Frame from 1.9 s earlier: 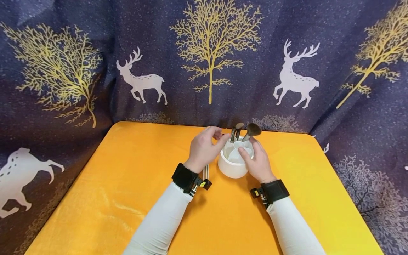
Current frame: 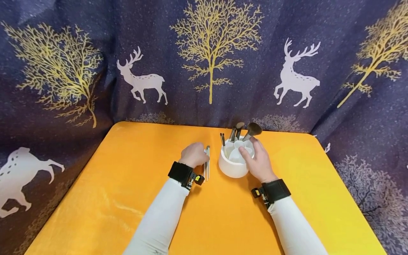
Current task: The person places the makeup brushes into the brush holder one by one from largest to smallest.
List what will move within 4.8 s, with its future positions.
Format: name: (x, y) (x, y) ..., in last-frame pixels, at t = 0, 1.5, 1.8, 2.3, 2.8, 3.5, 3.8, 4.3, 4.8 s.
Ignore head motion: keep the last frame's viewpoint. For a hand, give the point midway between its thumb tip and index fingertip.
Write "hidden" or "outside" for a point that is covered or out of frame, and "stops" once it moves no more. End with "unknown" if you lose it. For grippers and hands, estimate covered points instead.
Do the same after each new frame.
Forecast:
white-tipped pale blue makeup brush: (205, 165) (204, 166) (202, 166) (204, 160) (206, 154) (208, 145) (210, 143) (212, 139) (212, 136)
left hand: (203, 159) (205, 161) (204, 160) (205, 155) (206, 149) (206, 137) (207, 135) (207, 131) (208, 129)

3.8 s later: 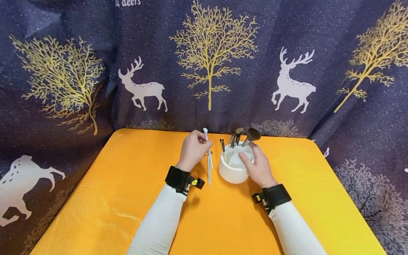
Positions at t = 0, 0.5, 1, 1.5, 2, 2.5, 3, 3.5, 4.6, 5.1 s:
white-tipped pale blue makeup brush: (208, 148) (211, 144) (212, 141) (215, 142) (218, 144) (222, 145) (223, 147) (225, 152) stops
left hand: (206, 140) (206, 137) (207, 135) (209, 135) (214, 137) (219, 140) (221, 142) (223, 138) (209, 144) (207, 151)

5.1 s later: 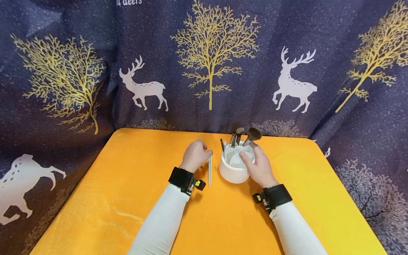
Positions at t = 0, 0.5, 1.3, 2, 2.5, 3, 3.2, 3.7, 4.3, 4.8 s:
left hand: (208, 151) (208, 158) (206, 161) (205, 163) (208, 164) (209, 165) (209, 165) (209, 165) (208, 162) (209, 157)

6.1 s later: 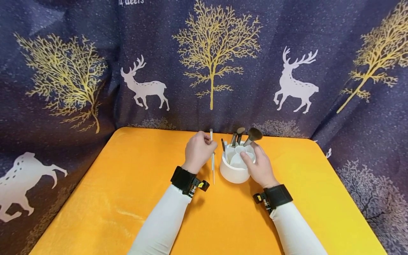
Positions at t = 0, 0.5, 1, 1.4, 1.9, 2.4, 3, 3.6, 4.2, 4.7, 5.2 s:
slim white makeup brush with small gray tip: (212, 149) (214, 146) (216, 142) (218, 142) (222, 142) (225, 144) (226, 156) stops
left hand: (211, 141) (212, 138) (213, 135) (215, 134) (219, 135) (223, 139) (218, 134) (214, 137) (212, 139) (211, 141) (210, 144)

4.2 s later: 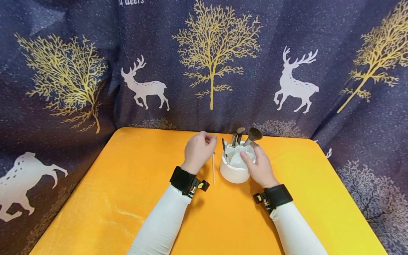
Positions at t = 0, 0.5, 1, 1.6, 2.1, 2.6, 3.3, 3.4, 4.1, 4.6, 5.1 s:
slim white makeup brush with brown tip: (214, 168) (214, 168) (214, 168) (214, 168) (214, 168) (214, 168) (214, 168) (214, 168) (212, 168) (207, 169) (205, 167)
left hand: (212, 139) (211, 141) (210, 144) (208, 150) (208, 155) (209, 158) (210, 160) (211, 161) (211, 163) (210, 163) (208, 161)

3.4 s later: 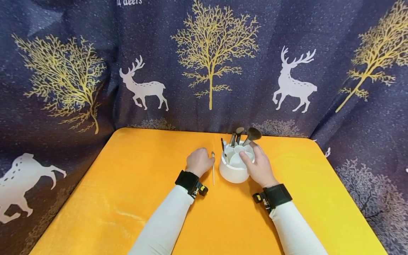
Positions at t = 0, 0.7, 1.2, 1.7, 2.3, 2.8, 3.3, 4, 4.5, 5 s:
slim white makeup brush with brown tip: (213, 168) (211, 168) (206, 169) (204, 167) (205, 160) (207, 155) (208, 151) (210, 146) (212, 143) (213, 141)
left hand: (210, 161) (210, 163) (209, 163) (207, 161) (206, 152) (207, 148) (208, 144) (209, 139) (209, 136) (210, 134)

